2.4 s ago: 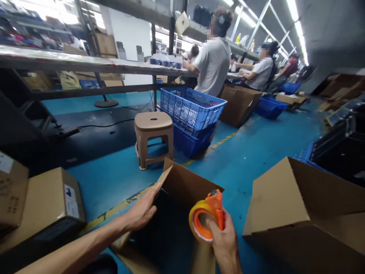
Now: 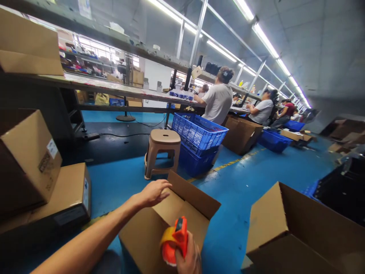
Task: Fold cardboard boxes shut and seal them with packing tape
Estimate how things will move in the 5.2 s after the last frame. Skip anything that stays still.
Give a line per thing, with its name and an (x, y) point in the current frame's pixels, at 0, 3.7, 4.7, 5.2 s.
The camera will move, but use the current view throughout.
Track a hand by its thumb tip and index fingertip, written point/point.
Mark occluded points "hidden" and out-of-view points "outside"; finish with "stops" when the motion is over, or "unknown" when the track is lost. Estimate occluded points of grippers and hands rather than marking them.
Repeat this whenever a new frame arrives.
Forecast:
orange tape dispenser: (175, 241) hidden (181, 233) (179, 236)
small brown cardboard box: (168, 225) hidden (171, 234) (171, 234)

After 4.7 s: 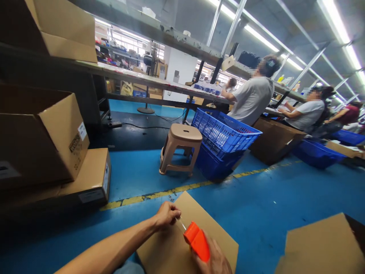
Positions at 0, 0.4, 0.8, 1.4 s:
small brown cardboard box: (185, 240) (185, 240) (185, 241) (188, 252)
right hand: (198, 247)/(201, 230) (199, 257)/(198, 234) (198, 251)/(197, 231) (203, 264)/(199, 233)

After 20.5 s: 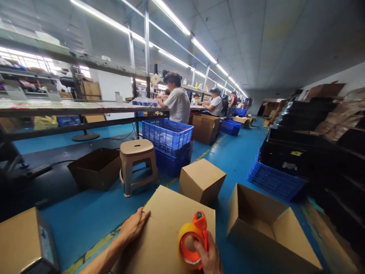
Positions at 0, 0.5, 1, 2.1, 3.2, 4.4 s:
orange tape dispenser: (193, 241) (174, 221) (172, 224) (163, 225) (206, 241) (234, 255)
large brown cardboard box: (168, 236) (172, 239) (172, 236) (170, 243) (168, 248) (175, 232)
left hand: (148, 211)/(146, 211) (145, 216)/(147, 214) (162, 209)/(162, 223) (146, 216)/(144, 223) (153, 245)/(158, 218) (189, 252)/(195, 225)
right hand: (199, 240)/(201, 235) (176, 230)/(178, 207) (174, 230)/(175, 210) (170, 233)/(161, 218) (213, 248)/(199, 233) outside/(234, 258)

